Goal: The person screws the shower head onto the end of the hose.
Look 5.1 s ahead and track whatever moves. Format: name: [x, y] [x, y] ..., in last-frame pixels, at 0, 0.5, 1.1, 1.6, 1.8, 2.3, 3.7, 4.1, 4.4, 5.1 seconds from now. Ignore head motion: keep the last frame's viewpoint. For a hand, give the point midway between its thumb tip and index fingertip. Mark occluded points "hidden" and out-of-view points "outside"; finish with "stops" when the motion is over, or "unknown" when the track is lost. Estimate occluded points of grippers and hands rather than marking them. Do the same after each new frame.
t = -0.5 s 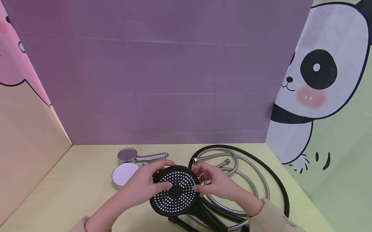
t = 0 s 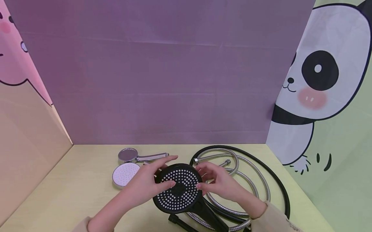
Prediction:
large black shower head: [191, 200] [195, 192] [200, 177] [202, 165] [200, 164] [198, 163] [187, 167] [175, 161] [164, 158] [151, 162]
left hand: [172, 169] [163, 159] [159, 164] [171, 173] [177, 177] [188, 186] [186, 191] [176, 185] [167, 180] [157, 185]
right hand: [190, 177] [197, 170] [208, 158] [210, 150] [210, 149] [208, 149] [201, 154] [195, 170] [191, 185] [185, 216]

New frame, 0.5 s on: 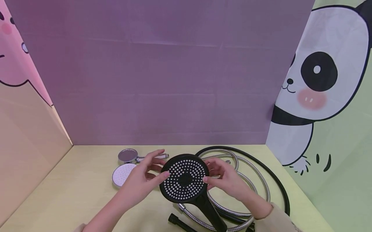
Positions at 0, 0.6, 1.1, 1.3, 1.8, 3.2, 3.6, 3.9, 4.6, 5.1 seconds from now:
large black shower head: [195, 193] [200, 178] [202, 166] [200, 164] [198, 163] [187, 168] [175, 162] [164, 159] [151, 163] [143, 165]
black shower hose: [253, 159] [253, 159] [253, 159] [253, 159] [253, 159] [253, 159] [253, 159] [253, 159] [253, 159] [264, 163]
left hand: [163, 160] [159, 165] [171, 174] [177, 178] [188, 187] [186, 191] [176, 185] [167, 181] [156, 185] [150, 186]
right hand: [197, 171] [208, 158] [210, 150] [210, 149] [208, 150] [201, 155] [195, 170] [191, 185] [185, 217] [182, 228]

